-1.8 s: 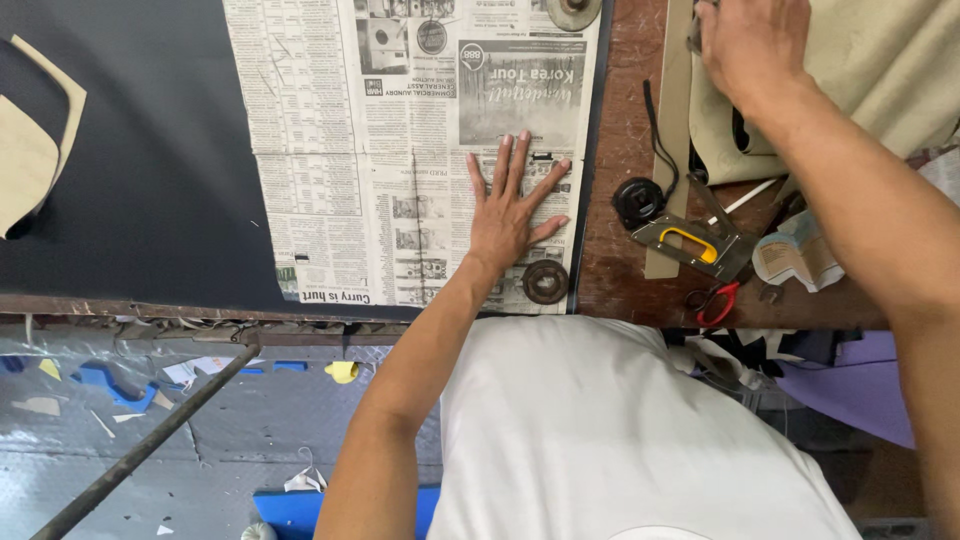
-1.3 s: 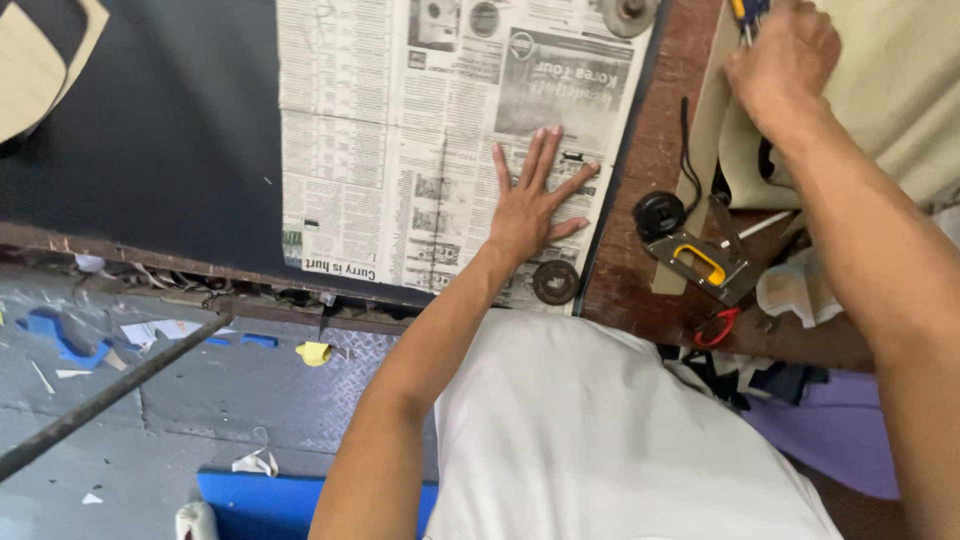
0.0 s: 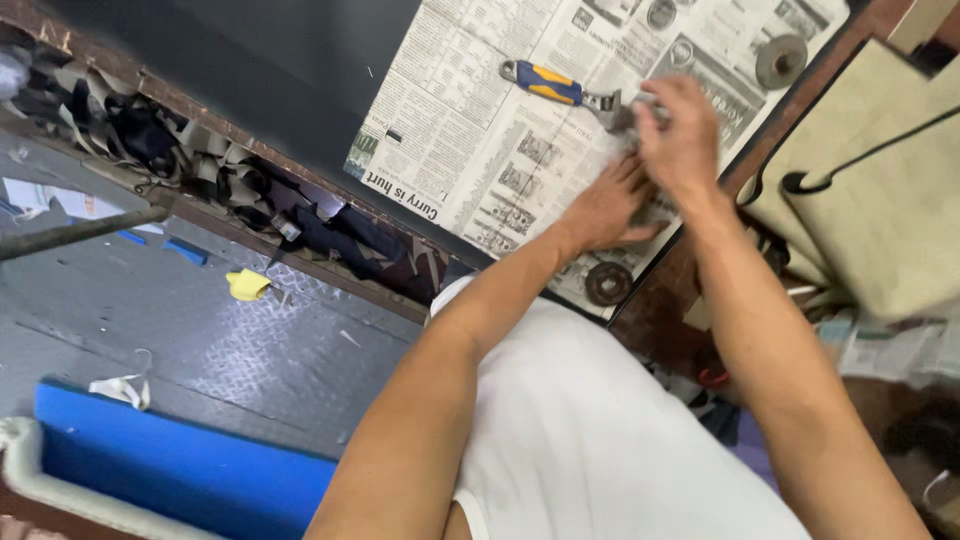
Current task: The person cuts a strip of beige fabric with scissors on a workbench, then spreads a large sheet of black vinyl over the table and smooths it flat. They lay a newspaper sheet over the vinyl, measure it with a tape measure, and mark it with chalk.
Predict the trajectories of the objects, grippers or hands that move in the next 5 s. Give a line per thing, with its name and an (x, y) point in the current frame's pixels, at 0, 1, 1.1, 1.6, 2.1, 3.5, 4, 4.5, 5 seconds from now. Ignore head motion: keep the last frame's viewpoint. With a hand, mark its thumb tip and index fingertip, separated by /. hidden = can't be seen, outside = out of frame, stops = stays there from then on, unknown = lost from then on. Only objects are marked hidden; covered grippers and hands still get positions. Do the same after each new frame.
metal staple gun with yellow grip: (725, 317) (725, 317) (725, 317) (725, 317) (725, 317) (733, 312) (732, 309) (737, 310) (650, 285)
left hand: (661, 226)/(661, 173) (578, 323)/(626, 278) (581, 322)/(635, 280) (596, 323)/(634, 263) (601, 318)/(623, 259) (404, 192)/(382, 153) (339, 196)/(336, 134) (330, 175)/(327, 116) (332, 172)/(337, 125)
right hand: (633, 100)/(636, 76) (599, 315)/(608, 329) (598, 318)/(608, 335) (594, 318)/(606, 334) (589, 318)/(602, 333) (710, 342)/(755, 328) (714, 331)/(766, 309) (717, 327)/(774, 303) (651, 332)/(692, 289)

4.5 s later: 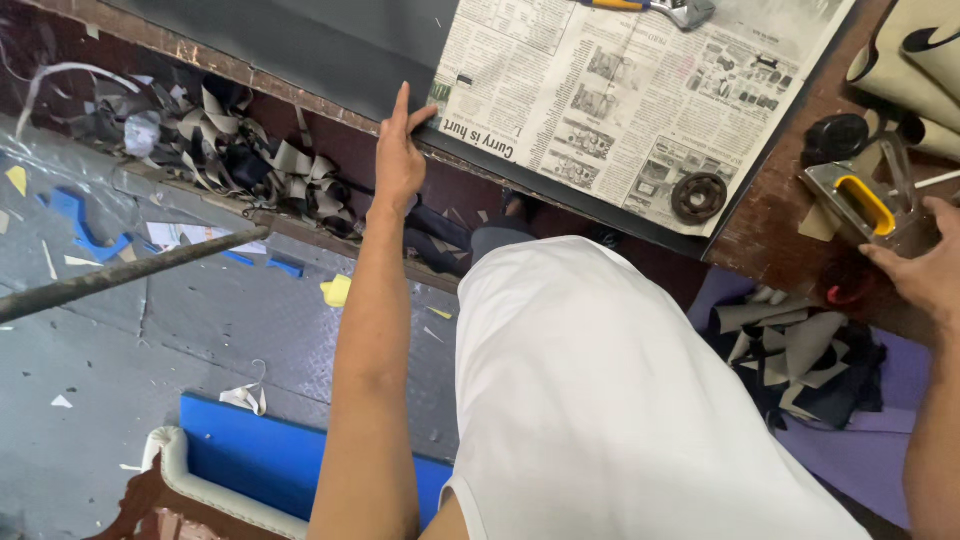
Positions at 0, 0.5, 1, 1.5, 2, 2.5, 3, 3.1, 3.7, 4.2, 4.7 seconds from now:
metal staple gun with yellow grip: (873, 204) (760, 180) (545, 104) (552, 108) stops
white chalk stick: (936, 180) (936, 180) (936, 180) (936, 180) (936, 180) (953, 212) (932, 284) (926, 284) (941, 287) (947, 279) (932, 313)
left hand: (410, 134)/(404, 73) (411, 131)/(412, 82) (411, 130)/(417, 91) (586, 84)/(603, 35) (841, 99)/(834, 50) (901, 63)/(875, 27) (718, 36)/outside (700, 3)/outside outside outside outside
right hand: (848, 232)/(923, 188) (768, 237)/(812, 180) (566, 151)/(580, 78) (769, 191)/(797, 169) (873, 210)/(902, 205) (936, 208)/(957, 198) (901, 274)/(923, 272) (903, 278)/(923, 271) (929, 276)/(948, 276) (923, 262)/outside (889, 296)/(910, 298)

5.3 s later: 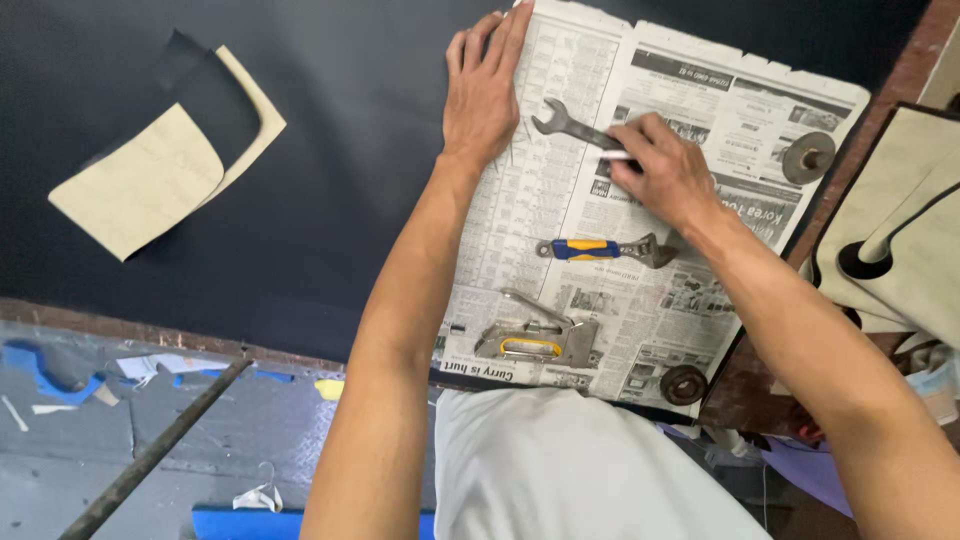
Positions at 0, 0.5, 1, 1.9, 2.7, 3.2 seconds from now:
adjustable wrench with blue and yellow handle: (607, 251) (607, 251) (598, 238) (565, 226) (568, 244) (683, 224)
white chalk stick: (617, 154) (648, 99) (613, 240) (712, 181) (580, 251) (704, 250)
left hand: (501, 73)/outside (459, 145)/(468, 102) (475, 357)/(463, 325) (458, 345)/(444, 317) (535, 270)/(523, 205) (534, 264)/(511, 191)
right hand: (610, 161)/(604, 133) (629, 144)/(639, 109) (599, 255)/(603, 225) (683, 177)/(689, 157) (574, 263)/(573, 238) (685, 263)/(704, 236)

